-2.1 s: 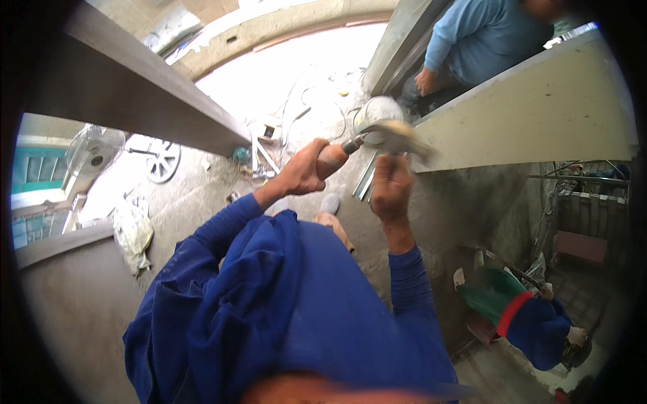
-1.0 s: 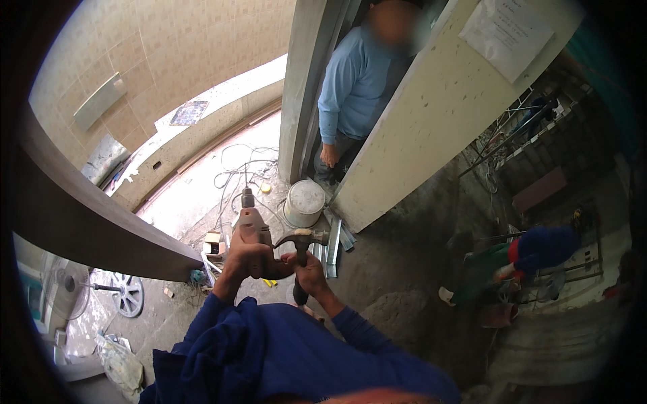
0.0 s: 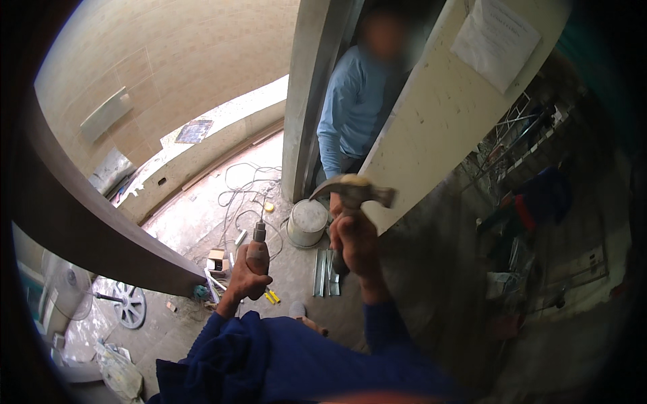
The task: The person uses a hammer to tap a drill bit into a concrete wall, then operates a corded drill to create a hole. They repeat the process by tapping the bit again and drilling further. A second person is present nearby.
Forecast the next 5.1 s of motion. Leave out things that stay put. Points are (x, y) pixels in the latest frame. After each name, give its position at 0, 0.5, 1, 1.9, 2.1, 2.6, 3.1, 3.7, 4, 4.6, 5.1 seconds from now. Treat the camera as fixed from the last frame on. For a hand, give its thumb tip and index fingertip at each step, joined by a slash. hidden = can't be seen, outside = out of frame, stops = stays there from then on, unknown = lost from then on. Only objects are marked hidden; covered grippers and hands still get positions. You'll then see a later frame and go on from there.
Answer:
orange corded drill: (258, 260) (275, 249) (282, 250) (258, 240) (252, 235) (267, 230) (264, 235) (271, 241) (269, 247) (257, 255) (229, 224)
claw hammer: (349, 212) (308, 228) (328, 226) (308, 242) (300, 245) (314, 220) (307, 212) (307, 215) (319, 219) (350, 200) (350, 171)
left hand: (270, 278)/(257, 249) (277, 270)/(270, 237) (282, 270)/(276, 240) (271, 257)/(264, 231) (264, 251)/(260, 228) (277, 250)/(264, 220) (271, 254)/(259, 224) (277, 263)/(265, 234) (277, 266)/(262, 236) (273, 271)/(257, 246) (235, 222)/(229, 212)
right hand: (342, 218)/(332, 219) (314, 234)/(315, 236) (319, 238)/(316, 239) (294, 253)/(293, 251) (287, 256)/(281, 256) (304, 231)/(306, 233) (307, 220)/(307, 218) (303, 225)/(303, 222) (311, 224)/(310, 224) (337, 189)/(336, 202) (339, 168)/(345, 170)

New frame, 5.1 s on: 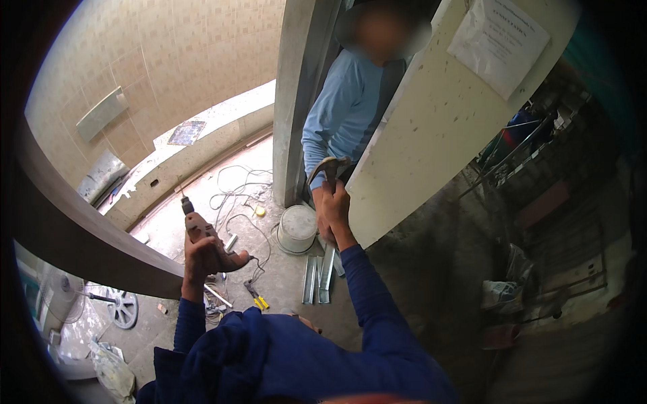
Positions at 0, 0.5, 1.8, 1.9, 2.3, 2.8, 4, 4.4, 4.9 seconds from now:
orange corded drill: (205, 240) (208, 205) (285, 85) (283, 86) (273, 95) (276, 92) (375, 27) outside outside
left hand: (211, 239)/(205, 227) (208, 200)/(204, 182) (223, 131)/(222, 130) (220, 136)/(220, 136) (216, 155)/(215, 156) (207, 178)/(205, 179) outside outside outside
right hand: (322, 181)/(329, 182) (225, 246)/(229, 199) (287, 93)/(283, 75) (286, 95)/(281, 77) (274, 101)/(274, 83) (277, 104)/(284, 85) (374, 37)/(370, 25) outside outside

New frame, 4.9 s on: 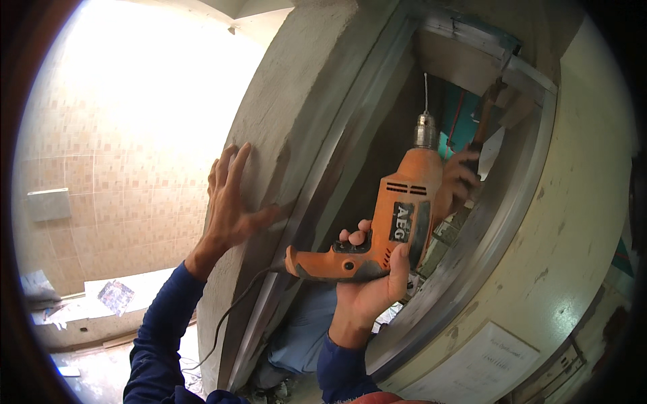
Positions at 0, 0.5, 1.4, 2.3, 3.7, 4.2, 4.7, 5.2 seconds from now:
orange corded drill: (402, 220) (445, 170) (431, 146) (433, 134) (456, 110) (456, 109) (458, 105) (458, 103)
left hand: (271, 216)/(246, 147) (281, 195)/(244, 129) (277, 194)/(257, 125) (277, 202)/(257, 138) (278, 198)/(254, 131) (276, 197)/(253, 131) (281, 196)/(252, 132) (283, 193)/(254, 132)
right hand: (411, 245)/(389, 214) (460, 185)/(435, 164) (449, 164)/(425, 134) (452, 151)/(430, 123) (467, 116)/(453, 105) (466, 115)/(453, 106) (469, 111)/(454, 100) (468, 108)/(453, 97)

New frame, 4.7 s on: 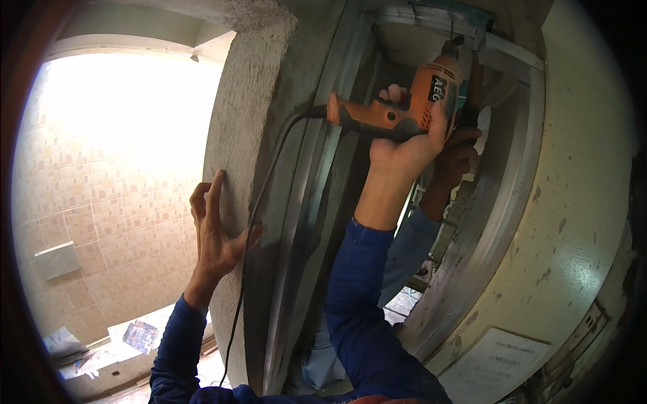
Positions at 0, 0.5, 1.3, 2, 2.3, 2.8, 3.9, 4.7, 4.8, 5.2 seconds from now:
orange corded drill: (430, 98) (429, 95) (434, 95) (437, 97) (434, 89) (432, 87) (435, 82) (436, 79) stops
right hand: (443, 103)/(425, 93) (442, 99)/(422, 90) (441, 95)/(426, 90) (460, 91)/(443, 78) (439, 95)/(429, 88) (438, 90)/(423, 85) (436, 82)/(424, 82) (439, 81)/(426, 80) stops

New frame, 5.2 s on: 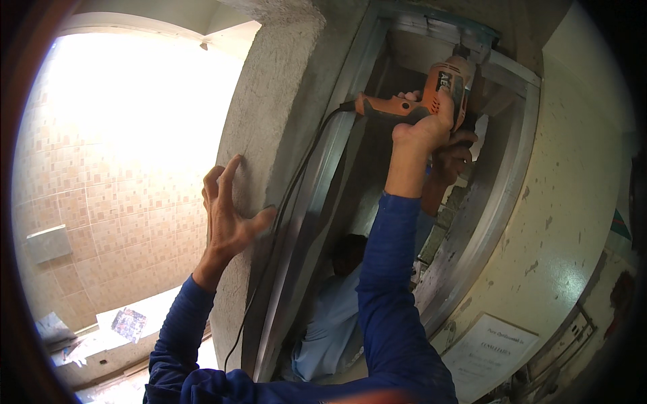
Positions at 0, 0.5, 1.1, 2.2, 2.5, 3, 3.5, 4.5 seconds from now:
orange corded drill: (443, 87) (442, 87) (413, 124) (393, 92) (393, 90) stops
left hand: (267, 216)/(239, 160) (268, 215)/(237, 159) (270, 216)/(239, 159) (279, 219)/(239, 163) (272, 202)/(232, 147) (281, 209)/(250, 146) stops
right hand: (444, 89)/(433, 88) (446, 90)/(433, 86) (419, 132)/(407, 120) (406, 100)/(399, 88) (402, 97)/(396, 86) (404, 98)/(393, 86) (407, 95)/(394, 83) (405, 91)/(398, 82)

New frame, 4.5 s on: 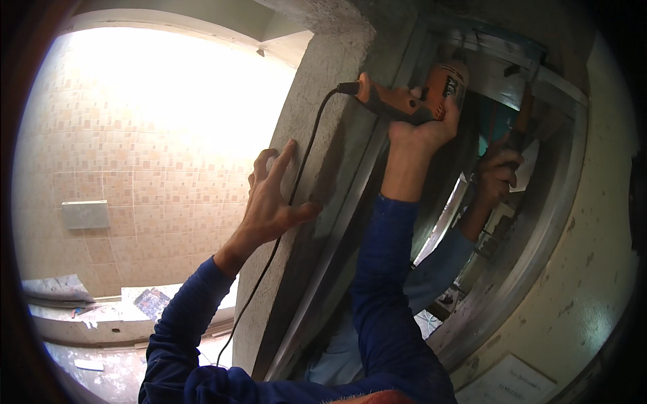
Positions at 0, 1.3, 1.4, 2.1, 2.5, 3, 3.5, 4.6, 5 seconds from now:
orange corded drill: (441, 92) (444, 87) (445, 86) (425, 157) (351, 217) (248, 293) (174, 400) outside hidden
left hand: (312, 212)/(290, 145) (316, 212)/(293, 146) (316, 212)/(293, 146) (315, 223)/(282, 160) (310, 268)/(273, 231) (257, 335)/(242, 288) (149, 380)/(160, 386) outside unknown
right hand: (451, 97)/(444, 88) (454, 91)/(447, 81) (455, 88)/(448, 80) (448, 167)/(431, 136) unknown

